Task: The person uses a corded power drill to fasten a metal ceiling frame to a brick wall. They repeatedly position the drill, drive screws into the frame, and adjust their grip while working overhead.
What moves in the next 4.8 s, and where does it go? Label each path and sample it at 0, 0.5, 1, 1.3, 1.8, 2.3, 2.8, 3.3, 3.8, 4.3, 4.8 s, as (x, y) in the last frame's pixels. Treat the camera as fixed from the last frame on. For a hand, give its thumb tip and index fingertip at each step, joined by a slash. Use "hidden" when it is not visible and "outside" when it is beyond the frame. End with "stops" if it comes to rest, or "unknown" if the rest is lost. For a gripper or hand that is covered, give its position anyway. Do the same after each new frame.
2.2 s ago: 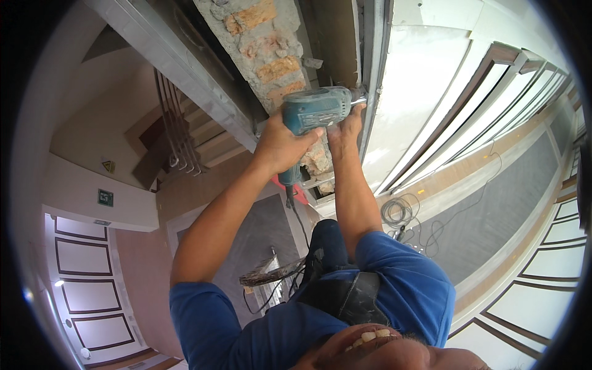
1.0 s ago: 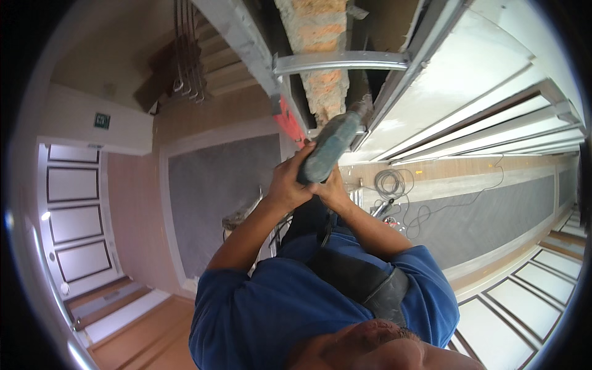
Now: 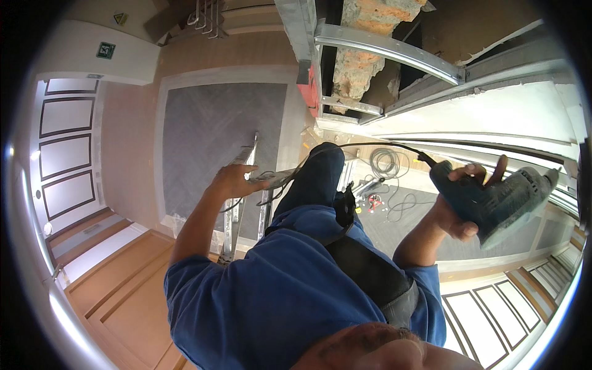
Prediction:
teal corded power drill: (504, 203) (526, 213) (512, 241) (499, 273) (491, 295) (503, 208) (438, 149) (389, 82) (397, 74) (389, 69) (390, 58)
left hand: (265, 185)/(251, 167) (254, 166)/(241, 167) (255, 163)/(242, 165) (256, 163)/(243, 166) (259, 171)/(245, 167) (280, 147)/(274, 135) (364, 175)/(411, 104) (364, 148)/(388, 96) (371, 113)/(388, 84) (349, 108)/(370, 76) (369, 90)/(370, 81)
right hand: (469, 229)/(502, 166) (488, 218)/(531, 179) (478, 250)/(516, 213) (467, 276)/(507, 247) (461, 295)/(511, 266) (452, 208)/(494, 157) (384, 169)/(466, 142) (381, 137)/(436, 98) (405, 122)/(434, 90) (445, 115)/(438, 73) (439, 81)/(411, 58)

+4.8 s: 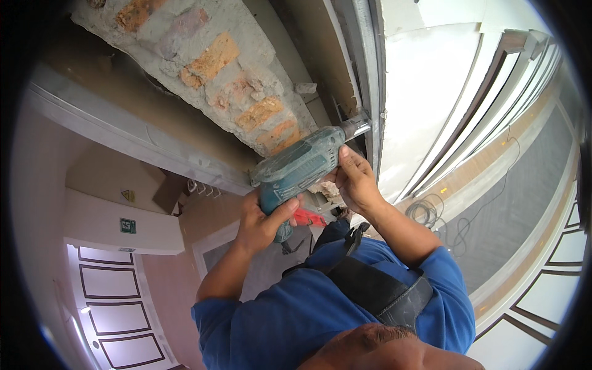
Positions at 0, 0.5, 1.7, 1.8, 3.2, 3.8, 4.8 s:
teal corded power drill: (298, 166) (304, 165) (310, 165) (310, 165) (314, 160) stops
left hand: (295, 202)/(297, 193) (301, 198)/(301, 189) (309, 202)/(303, 190) (309, 201)/(303, 189) (315, 192)/(310, 180) (315, 196)/(309, 178) (318, 200)/(310, 166)
right hand: (345, 146)/(318, 148) (349, 147)/(327, 148) (356, 147)/(330, 147) (356, 146)/(330, 146) (360, 144)/(333, 145) stops

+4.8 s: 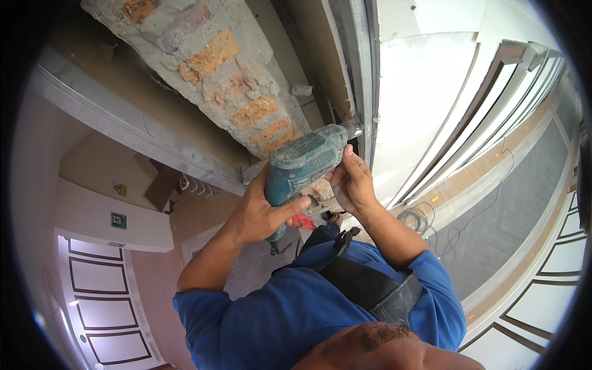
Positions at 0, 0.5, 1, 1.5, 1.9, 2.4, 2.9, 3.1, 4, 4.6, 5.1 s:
left hand: (307, 200)/(302, 166) (307, 198)/(301, 165) (304, 201)/(298, 174) (300, 205)/(295, 180) (301, 200)/(296, 169) (301, 202)/(296, 172) (301, 202)/(296, 174) (301, 200)/(295, 173) (299, 194)/(296, 170) (303, 190)/(297, 152) (304, 193)/(297, 153)

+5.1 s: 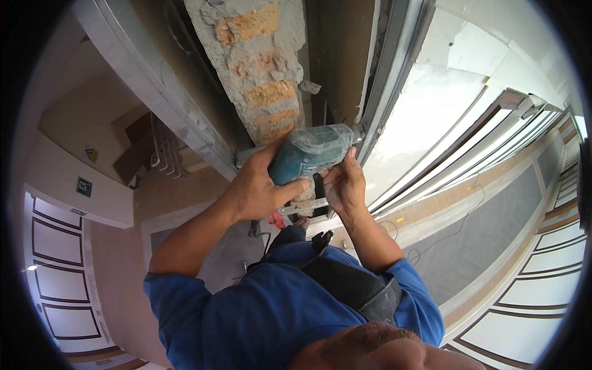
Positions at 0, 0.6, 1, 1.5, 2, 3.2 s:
left hand: (305, 185)/(302, 145) (301, 185)/(301, 152) (292, 180)/(292, 153) (294, 184)/(295, 151) (294, 181)/(295, 151) (290, 189)/(287, 136)
right hand: (354, 149)/(330, 139) (370, 138)/(323, 130) (351, 126)/(324, 127) (356, 129)/(329, 127) stops

